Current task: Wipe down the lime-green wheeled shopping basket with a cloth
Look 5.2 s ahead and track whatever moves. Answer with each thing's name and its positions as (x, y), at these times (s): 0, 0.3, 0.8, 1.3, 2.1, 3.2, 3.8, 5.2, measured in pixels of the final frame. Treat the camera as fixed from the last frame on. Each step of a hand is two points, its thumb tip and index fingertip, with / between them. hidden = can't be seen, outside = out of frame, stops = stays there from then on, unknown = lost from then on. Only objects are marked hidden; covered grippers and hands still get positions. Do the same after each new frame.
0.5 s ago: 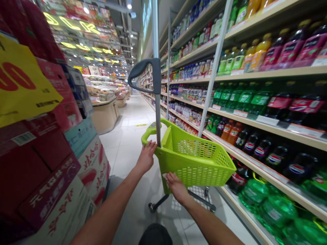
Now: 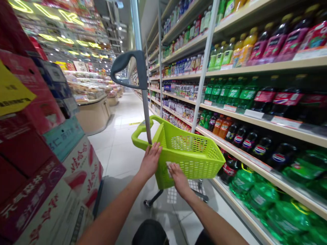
crumpled white cloth: (169, 167) (177, 163) (191, 172) (200, 172) (213, 175) (203, 162) (192, 177) (162, 162)
left hand: (155, 157)/(162, 147) (166, 159)/(170, 151) (171, 163)/(176, 154) (174, 165)/(179, 155) (181, 167)/(186, 158) (181, 173)/(185, 161) (175, 179)/(181, 167) (144, 177)/(146, 164)
right hand: (172, 172)/(167, 165) (181, 169)/(174, 162) (194, 177)/(188, 170) (205, 180)/(198, 170) (218, 181)/(211, 170) (208, 175)/(204, 164) (197, 180)/(190, 171) (168, 170)/(160, 161)

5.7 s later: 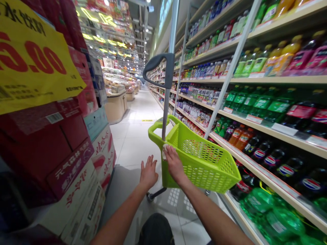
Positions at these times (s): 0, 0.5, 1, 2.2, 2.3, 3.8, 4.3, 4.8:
crumpled white cloth: (165, 150) (160, 146) (174, 160) (211, 169) (212, 178) (220, 165) (209, 162) (209, 162)
left hand: (154, 174)/(156, 161) (152, 169)/(154, 156) (161, 166)/(164, 153) (193, 177)/(198, 166) (195, 178)/(200, 167) (177, 164)/(180, 150) stops
right hand: (169, 160)/(164, 151) (164, 157)/(158, 149) (179, 166)/(172, 158) (217, 183)/(211, 171) (218, 188)/(211, 177) (221, 173)/(215, 161) (211, 169)/(205, 159) (210, 168)/(205, 158)

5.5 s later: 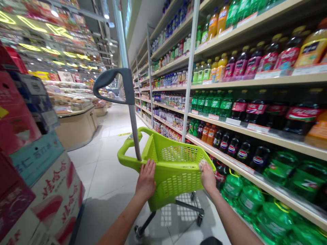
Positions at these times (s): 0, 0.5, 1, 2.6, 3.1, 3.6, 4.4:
lime-green wheeled shopping basket: (168, 167) (169, 168) (171, 170) (170, 163) (169, 164) (167, 162) (159, 157)
crumpled white cloth: (202, 165) (191, 165) (126, 111) (212, 164) (209, 163) (186, 158) (152, 160)
left hand: (151, 181)/(155, 163) (151, 182)/(155, 164) (126, 169)/(130, 154) (155, 174)/(158, 161) (157, 174)/(159, 162) (159, 179)/(164, 167) (139, 173)/(143, 157)
right hand: (203, 171)/(197, 163) (192, 172)/(185, 164) (134, 125)/(124, 118) (213, 172)/(207, 162) (210, 171)/(205, 162) (188, 166)/(183, 157) (153, 169)/(148, 159)

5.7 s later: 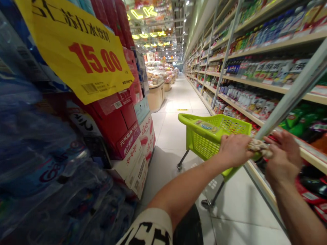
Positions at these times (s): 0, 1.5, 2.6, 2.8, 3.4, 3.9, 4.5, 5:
lime-green wheeled shopping basket: (215, 136) (233, 136) (243, 136) (247, 137) (254, 141) (251, 142) (246, 141) (247, 141)
crumpled white cloth: hidden (263, 159) (256, 157) (250, 151) (237, 138) (236, 137) (270, 149) (279, 156)
left hand: (255, 151)/(249, 143) (262, 158)/(268, 152) (251, 156)/(259, 149) (255, 163)/(259, 149) (238, 139)/(240, 135) (238, 138)/(238, 136) (266, 151)/(269, 147) (268, 151)/(274, 150)

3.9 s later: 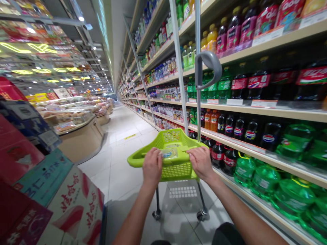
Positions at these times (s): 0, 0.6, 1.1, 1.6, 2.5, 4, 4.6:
crumpled white cloth: (160, 154) (179, 153) (185, 154) (172, 153) (162, 151) (150, 152) (168, 148)
left hand: (161, 155)/(162, 152) (178, 155)/(179, 151) (179, 155)/(182, 151) (171, 153)/(174, 149) (164, 152)/(166, 148) (154, 152)/(156, 149) (162, 150)/(164, 143)
right hand: (190, 154)/(186, 154) (190, 156)/(185, 155) (190, 156)/(185, 155) (189, 155)/(185, 155) (190, 151)/(187, 153) (189, 154)/(184, 153) (171, 156)/(170, 144)

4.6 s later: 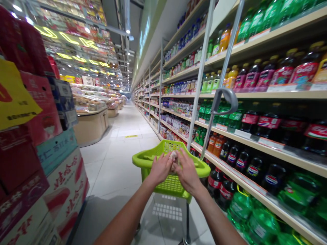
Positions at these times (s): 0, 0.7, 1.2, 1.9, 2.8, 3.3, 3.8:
crumpled white cloth: (173, 157) (201, 159) (178, 161) (206, 165) (183, 163) (181, 160) (177, 163)
left hand: (168, 157)/(170, 151) (160, 162)/(159, 156) (166, 166)/(160, 156) (170, 167)/(162, 158) (168, 172)/(167, 162) stops
right hand: (176, 165)/(176, 153) (204, 162)/(198, 161) (187, 178)/(177, 168) (207, 170)/(205, 162) (183, 164)/(184, 159) (181, 171)/(179, 158) (186, 171)/(179, 163)

